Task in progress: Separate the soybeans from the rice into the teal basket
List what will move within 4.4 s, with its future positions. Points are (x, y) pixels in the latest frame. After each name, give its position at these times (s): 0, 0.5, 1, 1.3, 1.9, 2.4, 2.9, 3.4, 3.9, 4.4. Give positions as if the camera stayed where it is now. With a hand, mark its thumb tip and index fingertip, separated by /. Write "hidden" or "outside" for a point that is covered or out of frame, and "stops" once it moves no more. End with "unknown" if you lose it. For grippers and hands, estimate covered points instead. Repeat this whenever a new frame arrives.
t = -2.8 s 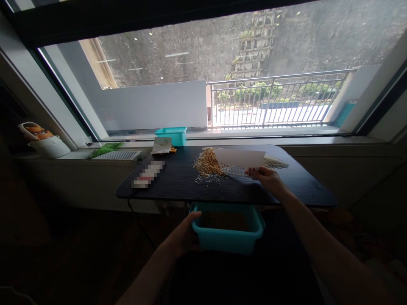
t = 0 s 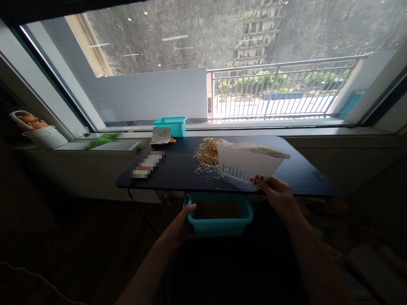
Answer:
white slotted plastic divider: (247, 164) (222, 177) (246, 158) (239, 156) (239, 157) (238, 160) (228, 169) (206, 170) (241, 149) (219, 153)
teal plastic basket: (219, 214) (211, 213) (218, 215) (218, 215) (219, 215) (218, 214) (217, 214) (206, 212) (207, 213) (211, 214)
left hand: (195, 203)/(200, 206) (186, 204)/(193, 208) (192, 204)/(198, 206) (192, 205)/(198, 207) (194, 205)/(201, 208) (193, 204)/(199, 206) (191, 204)/(198, 206) (182, 204)/(190, 207) (182, 205)/(190, 208) (187, 205)/(195, 207)
right hand: (255, 177)/(253, 177) (235, 185)/(232, 181) (250, 173)/(249, 173) (246, 166)/(245, 168) (247, 168)/(246, 169) (247, 170)/(246, 171) (242, 177)/(241, 177) (221, 178)/(219, 178) (244, 161)/(243, 162) (231, 160)/(230, 161)

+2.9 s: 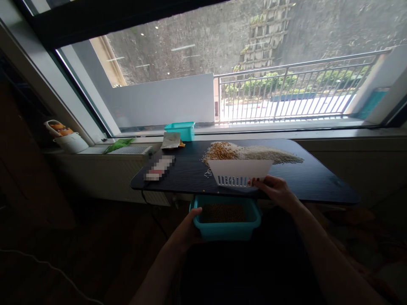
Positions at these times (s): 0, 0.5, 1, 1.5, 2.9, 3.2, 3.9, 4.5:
white slotted plastic divider: (238, 173) (216, 174) (250, 153) (228, 157) (246, 159) (245, 162) (242, 164) (248, 160)
teal plastic basket: (226, 219) (215, 217) (217, 217) (221, 218) (223, 218) (224, 218) (229, 219) (232, 221)
left hand: (201, 207)/(207, 210) (191, 207)/(199, 210) (192, 208)/(200, 211) (197, 208)/(204, 211) (198, 207)/(205, 211) (199, 206)/(205, 209) (204, 207)/(210, 211) (205, 207)/(212, 211)
right hand: (253, 182)/(251, 182) (231, 182)/(228, 182) (254, 165)/(253, 167) (240, 164)/(239, 166) (253, 168)/(255, 174) (254, 170)/(253, 174) (253, 173)/(251, 176) (256, 171)/(256, 173)

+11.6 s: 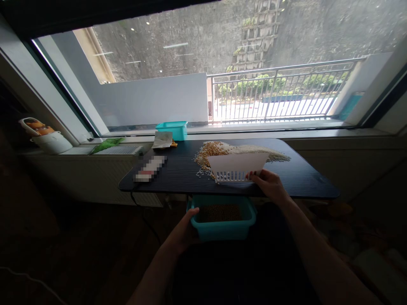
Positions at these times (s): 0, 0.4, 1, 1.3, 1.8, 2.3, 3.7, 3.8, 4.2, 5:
teal plastic basket: (223, 218) (223, 218) (223, 218) (222, 217) (219, 216) (219, 216) (214, 216) stops
left hand: (198, 207)/(204, 210) (198, 207)/(204, 211) (198, 207)/(205, 211) (198, 207)/(204, 210) (195, 207)/(202, 210) (195, 207)/(200, 210) (190, 209)/(197, 212) stops
right hand: (248, 173)/(249, 176) (248, 175)/(248, 176) (247, 176)/(248, 179) (250, 170)/(251, 174) (242, 169)/(243, 173) (245, 174)/(245, 177) (248, 184)/(247, 183) (250, 181)/(249, 181) (245, 178)/(245, 179) (241, 177)/(240, 179)

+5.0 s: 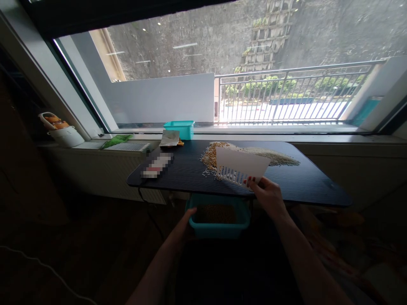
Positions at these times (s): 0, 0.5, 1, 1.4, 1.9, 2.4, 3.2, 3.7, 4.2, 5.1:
white slotted plastic divider: (240, 166) (242, 167) (243, 167) (240, 168) (239, 163) (235, 164) (222, 173) (246, 162) (238, 160) (242, 164)
right hand: (247, 179)/(247, 181) (249, 180)/(248, 183) (249, 180)/(248, 183) (246, 181)/(246, 184) (246, 175)/(245, 177) (241, 175)/(241, 178) (231, 183)/(230, 183) (250, 175)/(250, 177) (245, 169)/(245, 172) (248, 175)/(250, 179)

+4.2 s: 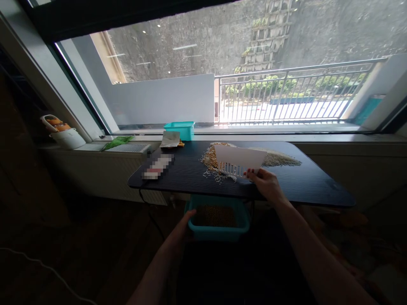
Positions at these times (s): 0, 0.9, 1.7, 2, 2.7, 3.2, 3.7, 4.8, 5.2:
white slotted plastic divider: (238, 160) (243, 165) (237, 162) (238, 165) (240, 164) (241, 169) (232, 176) (217, 176) (236, 174)
right hand: (245, 170)/(246, 173) (249, 176)/(251, 179) (246, 172)/(246, 174) (246, 174)/(247, 177) (247, 175)/(249, 177) (251, 179)/(252, 180) (243, 186)/(241, 187) (223, 189)/(223, 193) (240, 186)/(241, 193)

